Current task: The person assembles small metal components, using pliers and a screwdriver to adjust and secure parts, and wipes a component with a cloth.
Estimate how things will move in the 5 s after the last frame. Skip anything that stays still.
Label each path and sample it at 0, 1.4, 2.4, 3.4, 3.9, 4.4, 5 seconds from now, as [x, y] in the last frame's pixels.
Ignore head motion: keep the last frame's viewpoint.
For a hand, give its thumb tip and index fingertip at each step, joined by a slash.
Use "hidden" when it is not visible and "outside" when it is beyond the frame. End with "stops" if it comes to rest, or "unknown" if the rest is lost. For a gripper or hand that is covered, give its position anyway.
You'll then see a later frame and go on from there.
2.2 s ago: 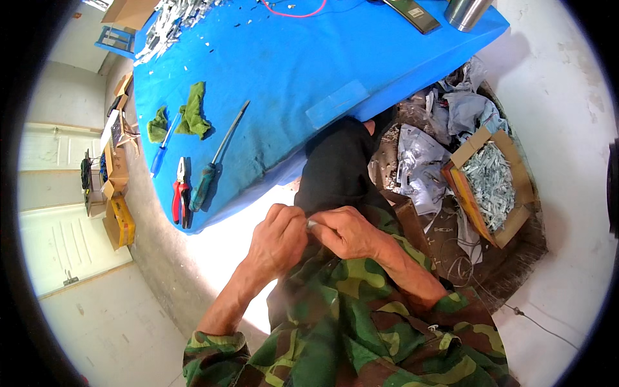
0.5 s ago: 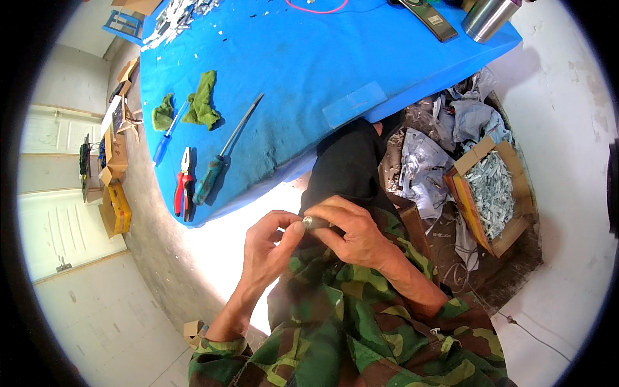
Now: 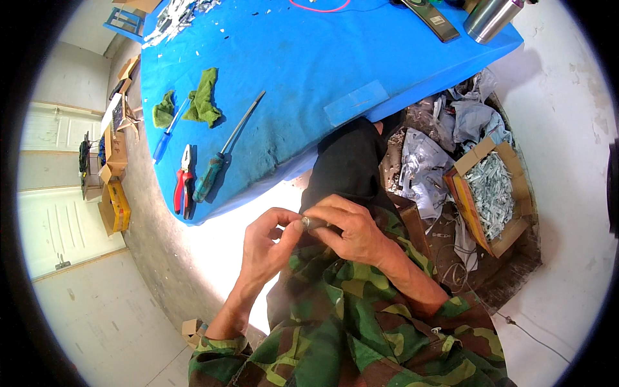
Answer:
small silver cylindrical component: [314, 223] [316, 228] [320, 228] [326, 218] [326, 220] [323, 225] [330, 216]
left hand: [298, 223]/[298, 223] [297, 231]/[299, 227] [298, 234]/[300, 233] [290, 225]/[287, 222] [303, 228]/[303, 221] [300, 234]/[299, 232] [271, 230]/[267, 231]

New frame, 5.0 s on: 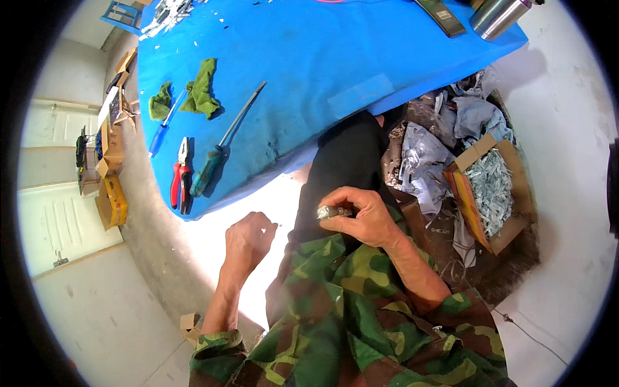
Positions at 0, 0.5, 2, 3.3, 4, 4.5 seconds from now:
small silver cylindrical component: [333, 211] [332, 211] [326, 221] [333, 211] [354, 182] [370, 186]
left hand: [271, 224]/[266, 225] [276, 217]/[277, 212] [308, 216]/[301, 229] [318, 220]/[315, 209] [327, 216]/[318, 194] [360, 207]/[354, 190]
right hand: [323, 225]/[322, 210] [322, 225]/[321, 209] [319, 231]/[316, 217] [324, 221]/[322, 208] [348, 193]/[348, 177] [378, 182]/[373, 169]

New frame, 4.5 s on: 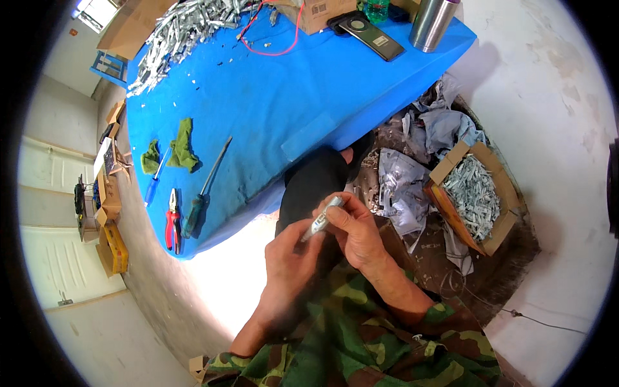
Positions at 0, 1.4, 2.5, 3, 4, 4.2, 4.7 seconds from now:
small silver cylindrical component: [325, 215] [300, 234] [277, 236] [278, 238] [276, 237] stops
left hand: [320, 234]/[313, 220] [284, 242]/[284, 225] [271, 246]/[266, 240] [275, 248]/[267, 249] [271, 247]/[265, 247] [271, 245]/[264, 248] [275, 245]/[268, 247]
right hand: [330, 210]/[327, 199] [306, 219]/[304, 233] [283, 243]/[286, 233] [285, 244]/[286, 234] [281, 243]/[287, 235] stops

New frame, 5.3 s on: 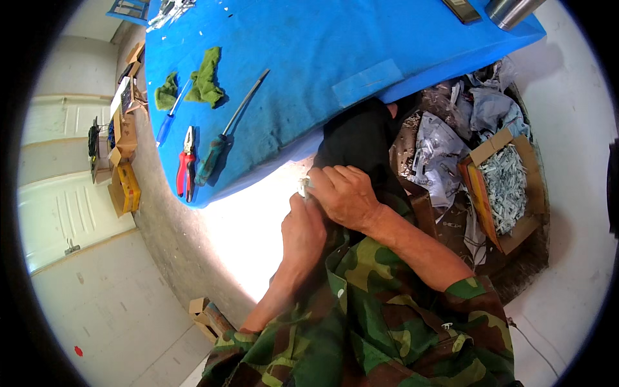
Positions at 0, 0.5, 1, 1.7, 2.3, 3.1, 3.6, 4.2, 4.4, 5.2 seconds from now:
small silver cylindrical component: [306, 183] [309, 187] [311, 187] [307, 197] [305, 195] [301, 198] [296, 202] [301, 196] [368, 160] [443, 53]
white plastic end piece: hidden hidden hidden [292, 202] [273, 210] [269, 213] [258, 206] [259, 198] [254, 200] [273, 199]
left hand: [310, 203]/[306, 205] [314, 203]/[310, 206] [312, 204]/[307, 197] [297, 208]/[293, 197] [282, 213]/[277, 203] [286, 211]/[285, 208] [274, 205]/[281, 208] [272, 191]/[284, 198] [270, 194]/[280, 199] [293, 193]/[296, 202]
right hand: [312, 189]/[320, 183] [317, 190]/[318, 177] [318, 191]/[319, 177] [312, 205]/[307, 188] [308, 203]/[301, 188] [305, 206]/[295, 189] [299, 214]/[293, 202] [305, 206]/[299, 191] [364, 166]/[365, 138] [440, 57]/[446, 45]

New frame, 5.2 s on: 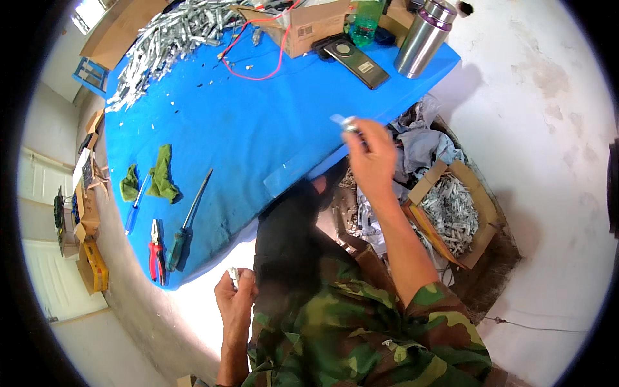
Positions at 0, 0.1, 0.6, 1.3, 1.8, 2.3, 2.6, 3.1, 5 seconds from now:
small silver cylindrical component: [351, 127] [356, 126] [362, 156] [372, 209] [366, 219] [361, 229] [348, 246] [317, 259] [299, 267]
white plastic end piece: [233, 277] [236, 278] [247, 267] [243, 226] hidden hidden hidden hidden hidden
left hand: [249, 269]/[252, 276] [249, 271]/[251, 277] [261, 268]/[261, 265] [249, 232]/[249, 219] [439, 209]/[435, 169] [356, 238]/[359, 216] [336, 246]/[336, 235] [298, 262]/[294, 256] [240, 268]/[237, 262]
right hand: [349, 131]/[353, 118] [357, 133]/[363, 121] [363, 159]/[359, 153] [379, 211]/[365, 203] [386, 214]/[374, 213] [372, 230]/[353, 221] [350, 256]/[339, 233] [314, 272]/[313, 252] [296, 271]/[294, 258]

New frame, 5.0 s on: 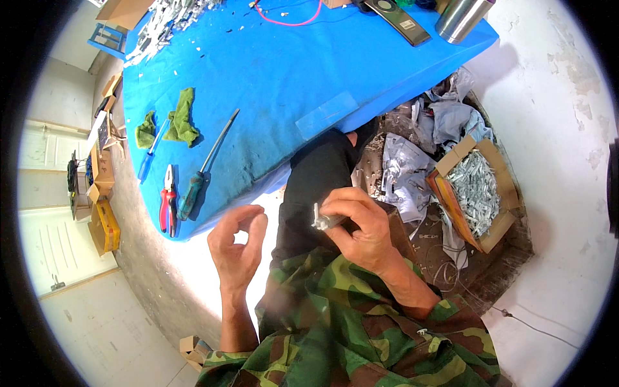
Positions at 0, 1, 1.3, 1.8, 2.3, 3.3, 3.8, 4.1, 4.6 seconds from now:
small silver cylindrical component: [328, 221] [316, 229] [314, 228] [316, 227] [317, 227] [320, 218] [318, 212] [317, 207] [313, 200]
left hand: [260, 218]/[259, 211] [308, 237]/[304, 225] [309, 238]/[303, 226] [304, 237]/[300, 222] [302, 235]/[299, 218] [264, 229]/[256, 215] [207, 211]/[197, 201] [198, 199]/[182, 188] [172, 217]/[160, 204]
right hand: [324, 225]/[324, 208] [322, 223]/[318, 217] [323, 224]/[319, 218] [318, 233]/[312, 212] [314, 234]/[313, 215] [310, 230]/[309, 209] [310, 223]/[306, 204] [307, 218]/[305, 201] [308, 208]/[302, 192]

